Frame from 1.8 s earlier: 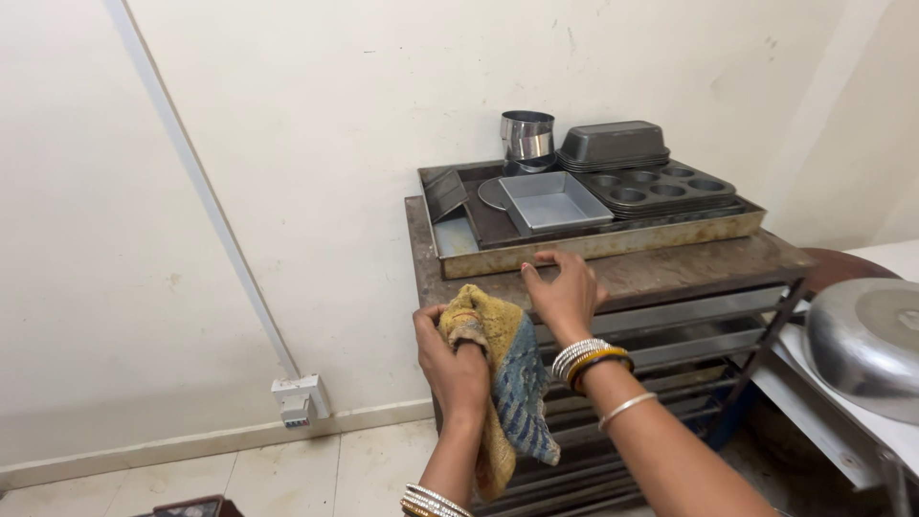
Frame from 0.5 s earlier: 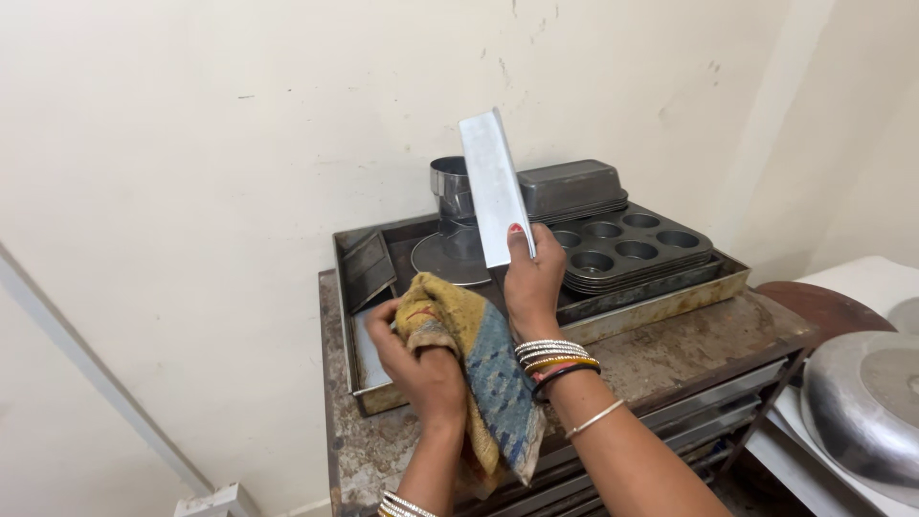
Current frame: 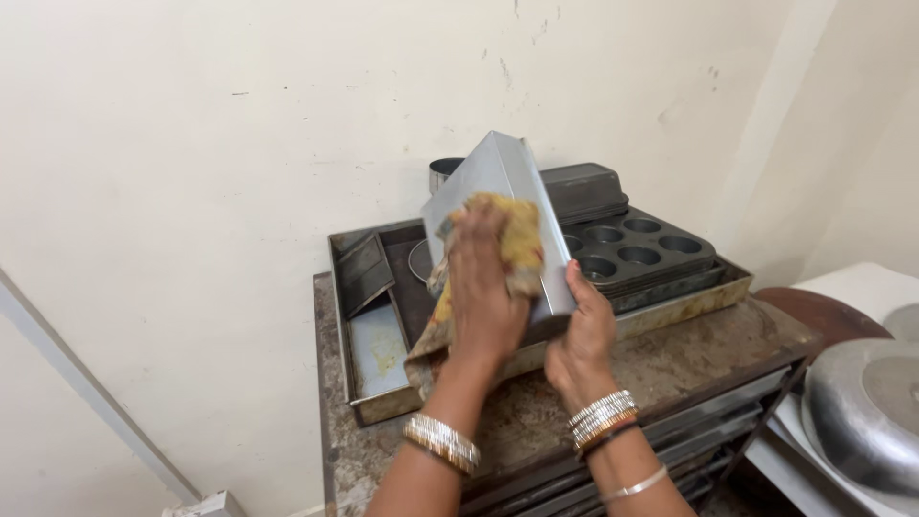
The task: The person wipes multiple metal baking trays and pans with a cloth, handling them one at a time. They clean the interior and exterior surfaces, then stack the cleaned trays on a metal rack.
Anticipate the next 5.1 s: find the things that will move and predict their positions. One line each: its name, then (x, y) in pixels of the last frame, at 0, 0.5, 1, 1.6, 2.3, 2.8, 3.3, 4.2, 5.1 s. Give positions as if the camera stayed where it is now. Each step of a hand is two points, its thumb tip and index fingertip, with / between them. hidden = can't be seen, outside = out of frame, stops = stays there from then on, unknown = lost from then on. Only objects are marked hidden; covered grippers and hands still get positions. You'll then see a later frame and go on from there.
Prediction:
yellow and blue cloth: (474, 273) (547, 284) (539, 340) (577, 310) (577, 298) (593, 302) (551, 377) outside outside
rectangular aluminium baking pan: (495, 230) (580, 224) (626, 215) (633, 213) (629, 209) (634, 224) stops
left hand: (515, 275)/(503, 211) (610, 282)/(603, 227) (515, 266)/(503, 255) (581, 248)/(565, 217) (579, 253)/(565, 220) (572, 248)/(556, 238) (538, 322)/(519, 307) outside outside
right hand: (579, 263)/(556, 263) (667, 250)/(635, 249) (678, 241)/(648, 233) (609, 245)/(576, 253) (600, 234)/(592, 243) (596, 242)/(578, 243) (537, 302)/(558, 312) outside outside

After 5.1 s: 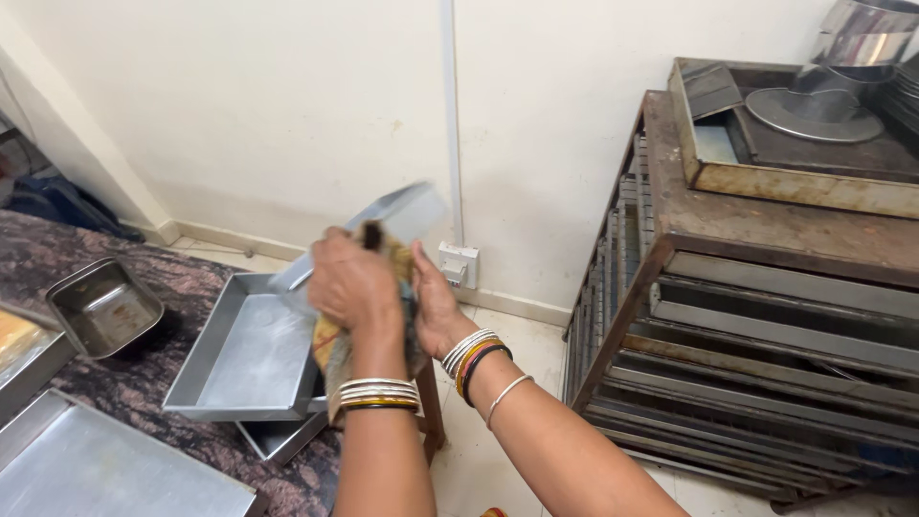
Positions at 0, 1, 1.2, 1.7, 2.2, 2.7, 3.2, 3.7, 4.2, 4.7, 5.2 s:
yellow and blue cloth: (391, 309) (572, 238) (727, 233) (857, 237) (917, 180) outside (873, 350) outside outside outside outside
rectangular aluminium baking pan: (366, 244) (653, 271) (658, 257) (804, 227) outside outside outside outside outside outside outside
left hand: (378, 238)/(348, 242) (531, 183)/(527, 181) (770, 279)/(752, 215) outside outside outside outside outside outside outside outside
right hand: (418, 244)/(387, 256) (757, 266)/(701, 270) (775, 268)/(724, 256) outside/(876, 221) outside outside outside outside outside outside outside

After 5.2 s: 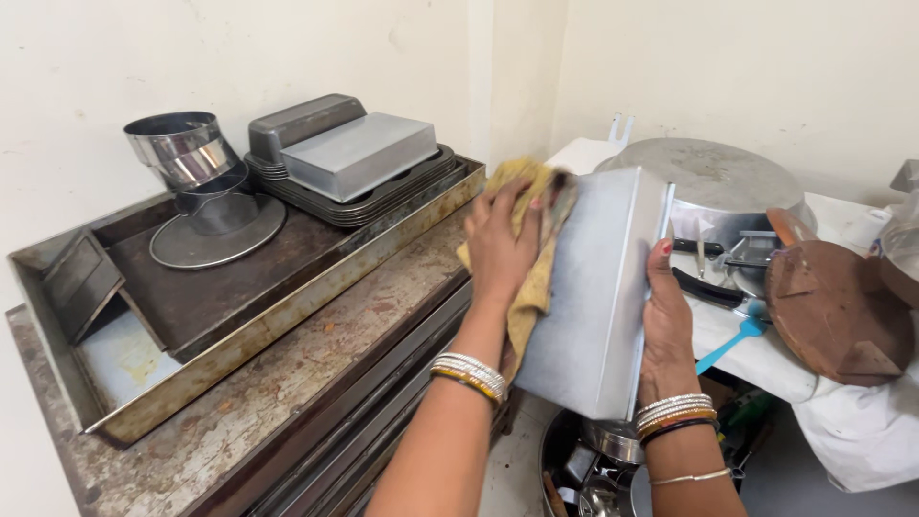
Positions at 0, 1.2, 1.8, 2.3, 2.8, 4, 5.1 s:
yellow and blue cloth: (528, 258) (548, 307) (460, 311) (572, 352) (544, 254) (480, 317) (406, 257)
rectangular aluminium baking pan: (596, 290) (628, 263) (598, 262) (583, 236) (537, 273) (548, 232) (406, 102)
left hand: (541, 200)/(526, 179) (488, 244)/(484, 242) (444, 259)/(460, 249) (567, 298)/(560, 255) (555, 233)/(558, 188) (542, 299)/(527, 278) (399, 180)/(331, 135)
right hand: (667, 247)/(619, 238) (715, 242)/(677, 228) (713, 253)/(668, 239) (579, 269)/(594, 241) (599, 302)/(580, 262) (592, 260)/(591, 207) (445, 152)/(398, 97)

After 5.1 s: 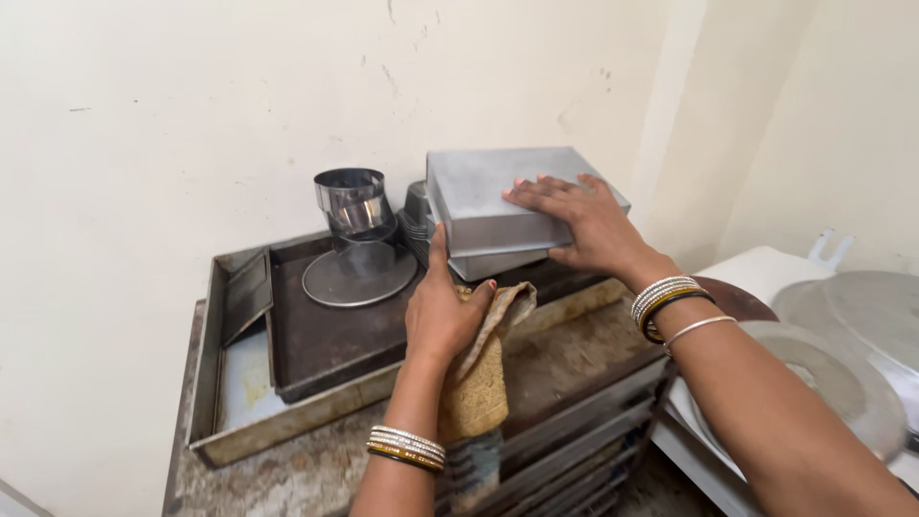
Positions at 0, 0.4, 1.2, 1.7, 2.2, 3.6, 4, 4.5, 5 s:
yellow and blue cloth: (478, 373) (481, 362) (494, 350) (495, 344) (498, 336) (487, 337) stops
rectangular aluminium baking pan: (520, 198) (506, 200) stops
left hand: (491, 284)/(432, 222) (492, 271)/(437, 224) (491, 269)/(449, 242) (483, 256)/(456, 250) (478, 250)/(460, 251) (469, 247)/(448, 241) (471, 248)/(448, 239) (470, 250)/(448, 240) (467, 250)/(448, 247)
right hand: (553, 255)/(512, 192) (547, 232)/(511, 188) (537, 241)/(512, 199) (565, 242)/(563, 172) (570, 234)/(572, 181) (554, 238)/(576, 179) (546, 213)/(559, 173) (548, 208)/(563, 169) (553, 236)/(569, 175)

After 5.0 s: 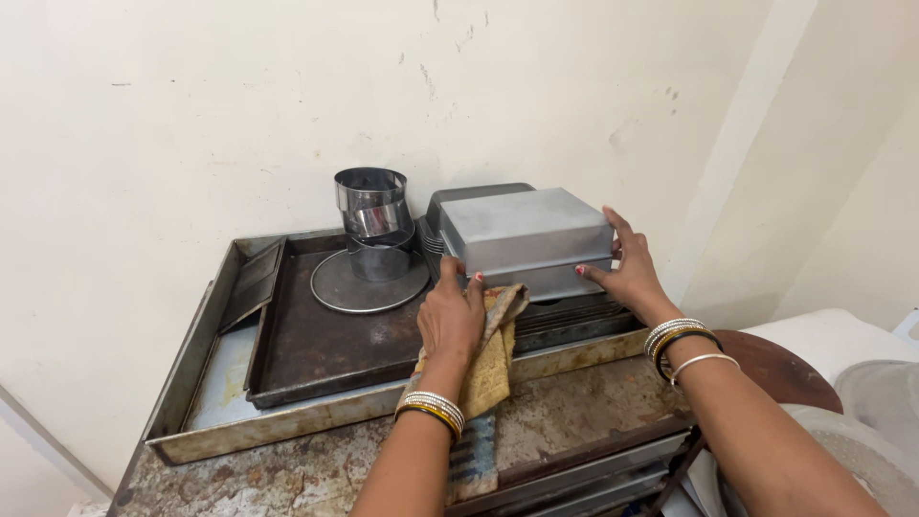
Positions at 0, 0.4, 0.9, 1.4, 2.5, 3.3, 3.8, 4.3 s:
yellow and blue cloth: (485, 376) (485, 380) (486, 377) (491, 382) outside outside outside outside
rectangular aluminium baking pan: (526, 230) (527, 228) (530, 229) (514, 246) stops
left hand: (478, 278)/(460, 271) (476, 278)/(459, 256) (480, 278)/(450, 261) (484, 281)/(461, 281) outside outside outside outside
right hand: (579, 274)/(608, 211) (582, 269)/(609, 220) (577, 272)/(624, 209) (572, 273)/(598, 231) (209, 502)/(206, 494) outside outside outside

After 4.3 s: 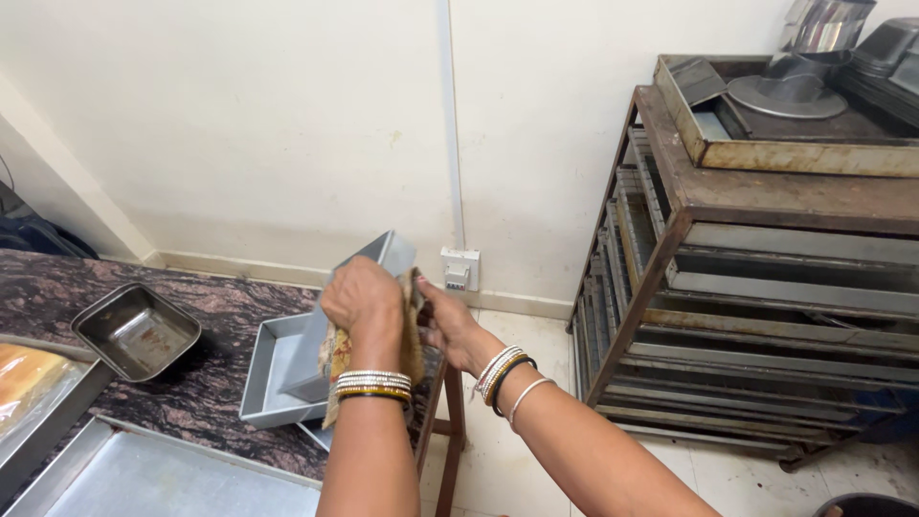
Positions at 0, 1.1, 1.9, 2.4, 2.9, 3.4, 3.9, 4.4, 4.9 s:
yellow and blue cloth: (388, 345) (611, 285) (597, 287) (629, 283) (697, 288) (852, 322) outside outside outside
rectangular aluminium baking pan: (345, 316) (634, 283) (676, 297) (716, 311) (798, 347) (858, 320) outside outside outside
left hand: (380, 275)/(376, 288) (654, 210)/(624, 218) (629, 211)/(608, 216) (654, 208)/(636, 212) (735, 181)/(731, 198) outside outside outside outside
right hand: (421, 279)/(402, 293) (707, 253)/(684, 290) (793, 299)/(771, 337) (853, 327)/(811, 353) outside/(887, 368) outside outside outside outside

